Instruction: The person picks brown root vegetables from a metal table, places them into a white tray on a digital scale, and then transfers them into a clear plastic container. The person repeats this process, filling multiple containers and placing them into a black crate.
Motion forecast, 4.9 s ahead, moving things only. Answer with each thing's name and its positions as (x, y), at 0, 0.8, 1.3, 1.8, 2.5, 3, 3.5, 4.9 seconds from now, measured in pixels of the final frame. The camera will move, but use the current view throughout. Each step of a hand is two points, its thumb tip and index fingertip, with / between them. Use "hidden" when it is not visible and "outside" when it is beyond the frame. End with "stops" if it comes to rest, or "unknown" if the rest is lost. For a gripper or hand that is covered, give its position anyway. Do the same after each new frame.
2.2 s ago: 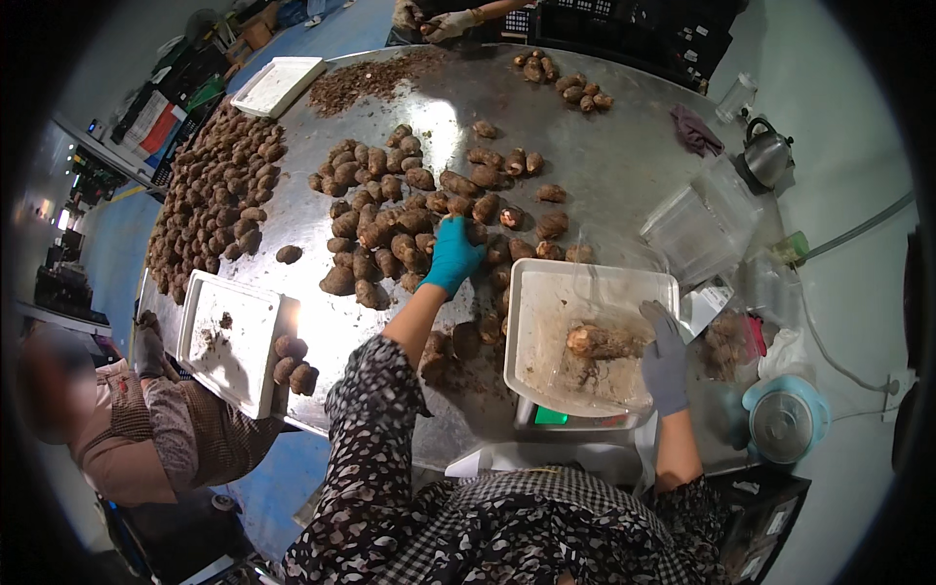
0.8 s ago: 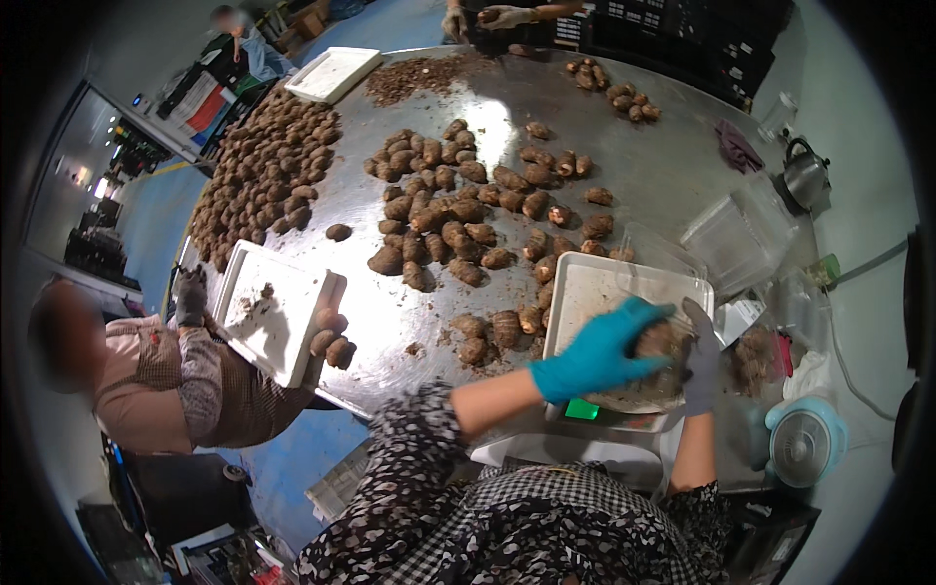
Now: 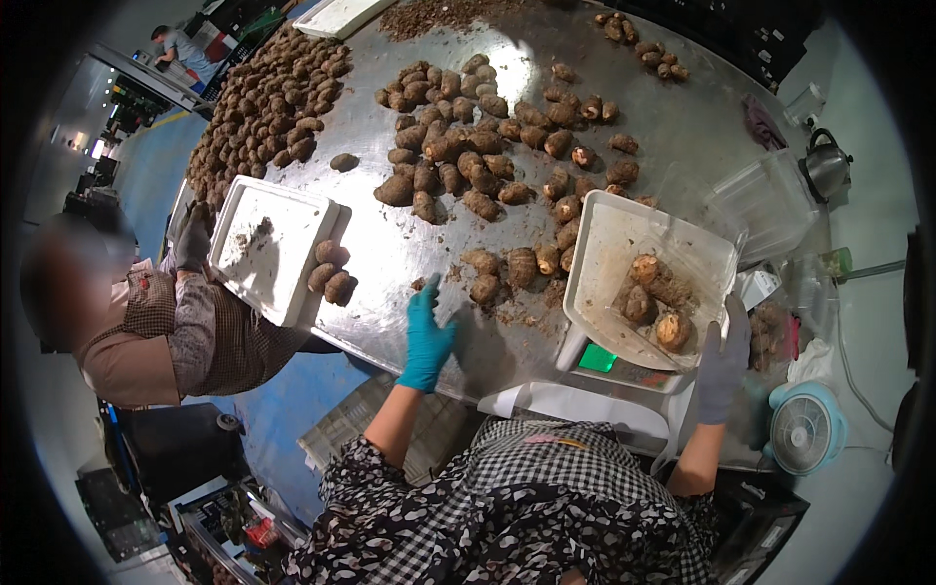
ridged brown taro: (521, 268) (521, 268) (521, 268) (521, 268) (534, 305) (704, 325) (702, 307) (702, 307)
small round taro: (484, 288) (485, 275) (485, 268) (494, 300) (505, 346) (681, 327) hidden hidden
oblong brown taro: (481, 260) (481, 260) (481, 260) (481, 260) (481, 260) (481, 260) (481, 260) (667, 287)
left hand: (453, 313)/(436, 276) (529, 290)/(508, 257) (503, 273)/(492, 243) (544, 323)/(533, 280) (504, 299)/(535, 314) (683, 343)/(694, 297) (586, 226)/(595, 222) (645, 289)/(664, 254)
right hand: (718, 324)/(730, 297) (716, 331)/(716, 308) (707, 333)/(709, 313) (722, 349)/(724, 331) (697, 350)/(699, 331) (743, 366)/(749, 350) (751, 369)/(756, 353) (744, 372)/(748, 357)

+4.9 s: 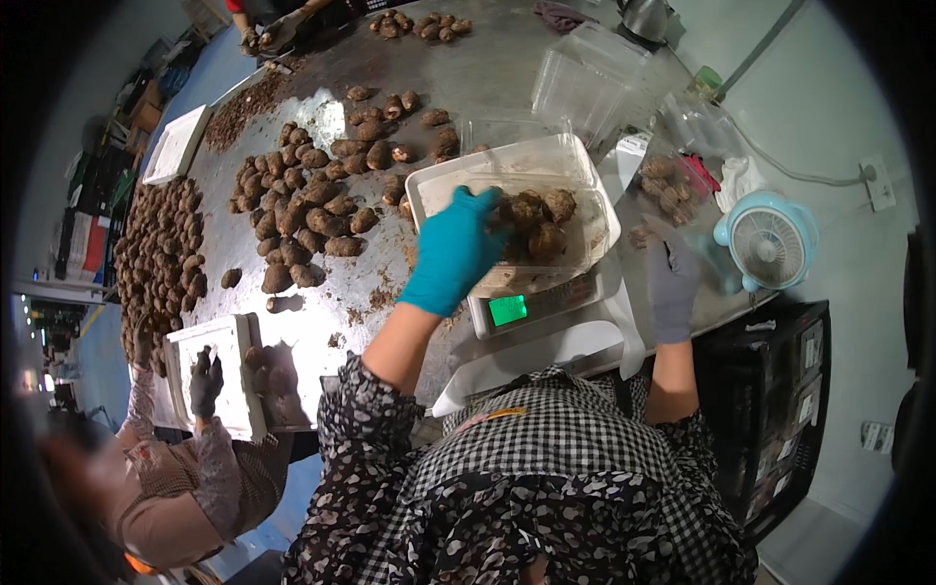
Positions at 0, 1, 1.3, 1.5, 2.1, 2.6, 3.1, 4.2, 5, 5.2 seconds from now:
oblong brown taro: (512, 214) (508, 225) (508, 233) (508, 233) (508, 233) (508, 233) (508, 233) (508, 233) hidden hidden
oblong reddish-brown taro: hidden hidden (344, 247) (352, 245) (393, 281) (536, 207) (538, 218) (538, 218) hidden hidden
left hand: (499, 227)/(495, 187) (507, 247)/(525, 219) (357, 246)/(328, 221) (361, 244)/(311, 223) (363, 277)/(403, 263) (562, 243)/(546, 197) (327, 265)/(322, 250) (461, 117)/(458, 102) (454, 261)/(452, 239) (455, 263)/(458, 247)
right hand: (652, 237)/(648, 221) (657, 233)/(653, 216) (676, 236)/(675, 219) (666, 227)/(662, 211) (647, 226)/(642, 210) (665, 243)/(661, 226) (665, 237)/(662, 221) (557, 232)/(552, 214) (583, 264)/(574, 247) (579, 260)/(571, 241)

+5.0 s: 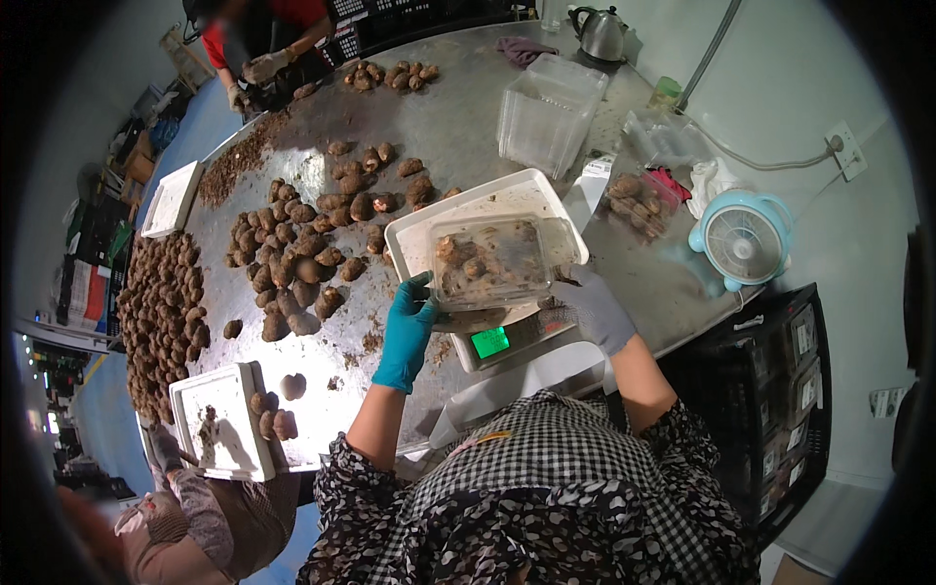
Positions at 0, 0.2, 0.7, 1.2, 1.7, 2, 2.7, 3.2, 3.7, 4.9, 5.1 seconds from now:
clear plastic clamshell container: (491, 263) (489, 260) (504, 247) stops
long white strip of labels: (563, 366) (563, 366) (563, 366) (601, 334) (608, 344) (612, 358) (610, 335) (607, 353) (585, 374) (495, 353) (488, 363)
printed product label: hidden hidden hidden hidden hidden hidden hidden (578, 362) (568, 374) (541, 265) (529, 239)
left hand: (436, 299)/(432, 279) (437, 300)/(439, 286) (550, 316)/(553, 310) (528, 356)/(529, 339) (566, 353)/(572, 333) (601, 344)/(601, 340) (529, 399)/(537, 384) (593, 335)/(603, 333) (559, 314)/(574, 314) (485, 375)/(484, 365) (483, 385)/(487, 374)
right hand: (554, 287)/(546, 273) (552, 284)/(543, 267) (554, 228)/(556, 206) (595, 357)/(605, 326) (604, 374)/(629, 354) (596, 415)/(595, 394) (611, 283)/(605, 280) (558, 385)/(553, 366) (591, 378)/(599, 352) (560, 254)/(566, 237) (538, 228)/(542, 207)

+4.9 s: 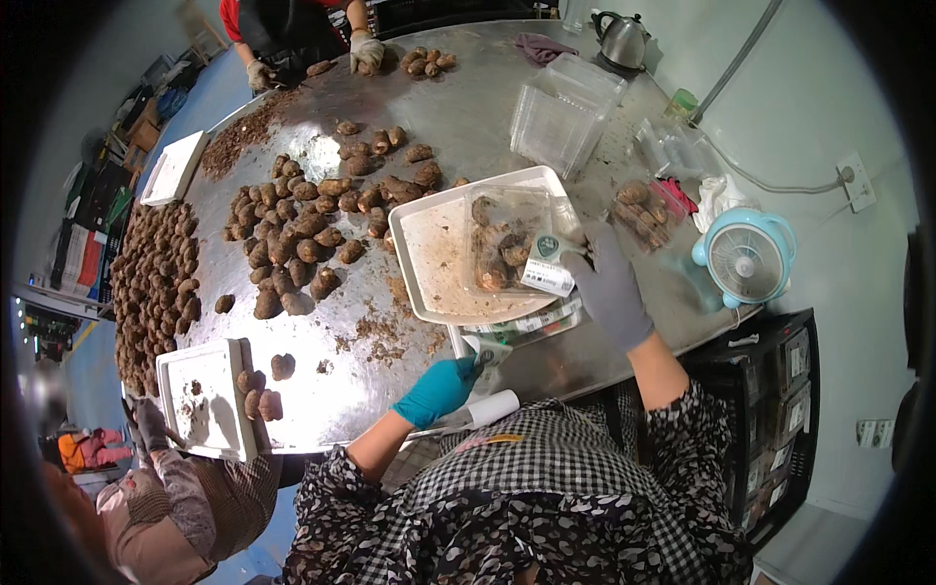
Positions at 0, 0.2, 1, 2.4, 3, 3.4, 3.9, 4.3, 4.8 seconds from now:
clear plastic clamshell container: (512, 241) (518, 245) (516, 246) (785, 407) (784, 419) hidden hidden hidden hidden
long white strip of labels: (494, 351) (488, 363) (494, 356) (511, 326) (527, 316) (603, 272) (614, 252) (574, 231) (574, 231)
printed product label: (550, 265) (539, 238) (516, 235) (790, 404) hidden hidden hidden hidden hidden
left hand: (480, 372)/(480, 362) (477, 382)/(482, 371) (478, 391)/(485, 371) (537, 257)/(545, 265) (565, 245)/(571, 251) (646, 162)/(650, 170) (561, 223)/(565, 216) (406, 254)/(416, 247) (378, 191)/(383, 170)
right hand: (570, 256)/(578, 239) (549, 227)/(555, 206) (541, 223)/(553, 182) (785, 420)/(788, 417) (776, 422)/(785, 429) (554, 299)/(563, 290) (674, 168)/(676, 163) (583, 199)/(583, 189) (538, 109)/(546, 108)

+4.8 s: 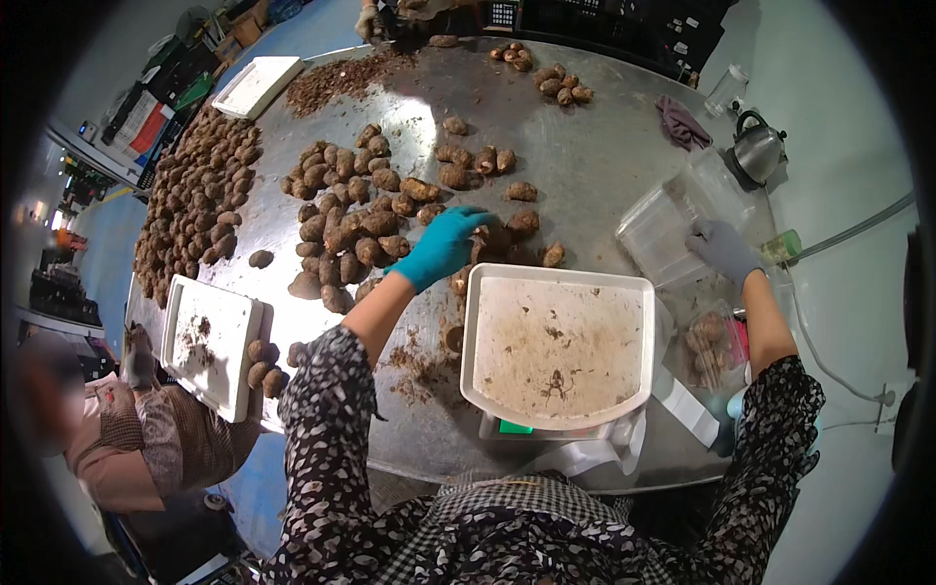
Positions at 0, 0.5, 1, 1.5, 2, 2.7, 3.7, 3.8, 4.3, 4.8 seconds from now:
clear plastic clamshell container: (676, 227) (677, 226) (672, 226) (570, 363) (566, 366) (564, 372) (558, 373) (558, 376) (568, 361) (587, 366)
large elongated taro: (490, 231) (472, 222) (449, 296) (482, 316) (557, 374) (583, 389) stops
ridged knobby taro: hidden hidden hidden (439, 258) (439, 258) (456, 236) (560, 355) stops
plump taro with a cut end: (522, 224) (522, 224) (522, 224) (522, 224) (522, 224) (522, 224) (535, 204) (522, 204) (536, 323) (561, 370)
left hand: (475, 241)/(491, 219) (450, 212)/(466, 217) (422, 294)/(459, 294) (471, 339)/(480, 290) (549, 382)/(571, 364) (438, 229)/(461, 227) (540, 206)/(544, 193) (503, 185)/(531, 193) (532, 322)/(545, 294) (485, 272)/(493, 247)
right hand: (691, 239)/(696, 236) (702, 218)/(706, 216) (716, 206)/(722, 204) (617, 370)/(611, 361) (595, 363)/(606, 321) (614, 363)/(612, 315) (620, 358)/(611, 316) (620, 356)/(610, 318) (625, 347)/(619, 312) (646, 358)/(636, 318)

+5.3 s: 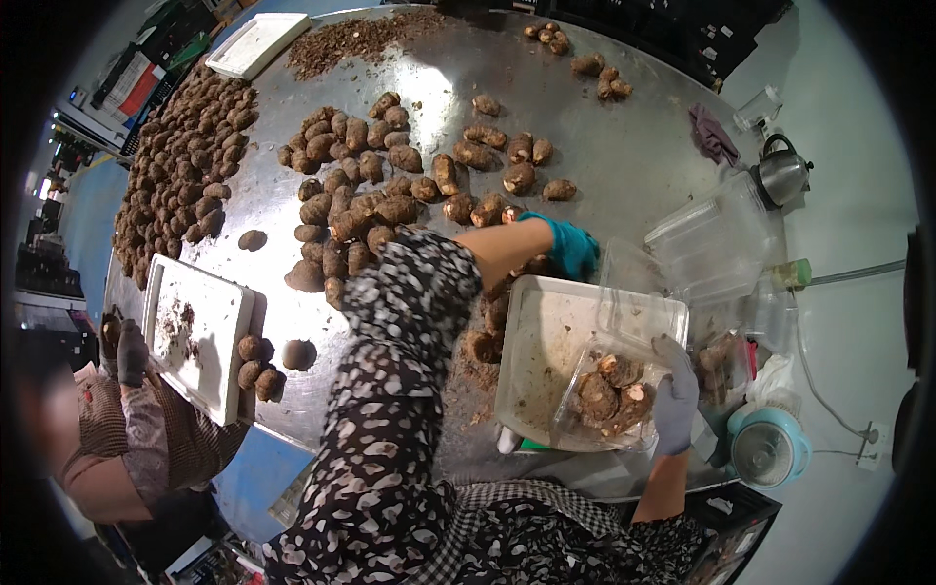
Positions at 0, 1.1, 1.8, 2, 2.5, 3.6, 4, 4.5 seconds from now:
clear plastic clamshell container: (611, 395) (620, 369) (616, 366) (613, 367) (615, 368) (612, 377) stops
round brown taro: (585, 260) (495, 300) (471, 392) (498, 398) (600, 370) stops
small brown taro: hidden hidden (394, 395) (394, 395) (404, 333) (574, 381) (574, 381) hidden
oval brown taro: hidden hidden (461, 363) (461, 363) (461, 363) (470, 325) (470, 377) (622, 417)
left hand: (577, 283)/(581, 274) (501, 345)/(515, 318) (439, 386)/(500, 377) (476, 389)/(536, 395) (435, 336)/(413, 308) (477, 335)/(459, 305) (442, 365)/(477, 360) (622, 427)/(635, 390)
right hand: (670, 382)/(659, 347) (674, 361)/(664, 329) (669, 354)/(663, 327) (667, 356)/(661, 328) (665, 360)/(660, 332) (671, 370)/(671, 344) (675, 380)/(676, 358) (671, 378)/(674, 356)

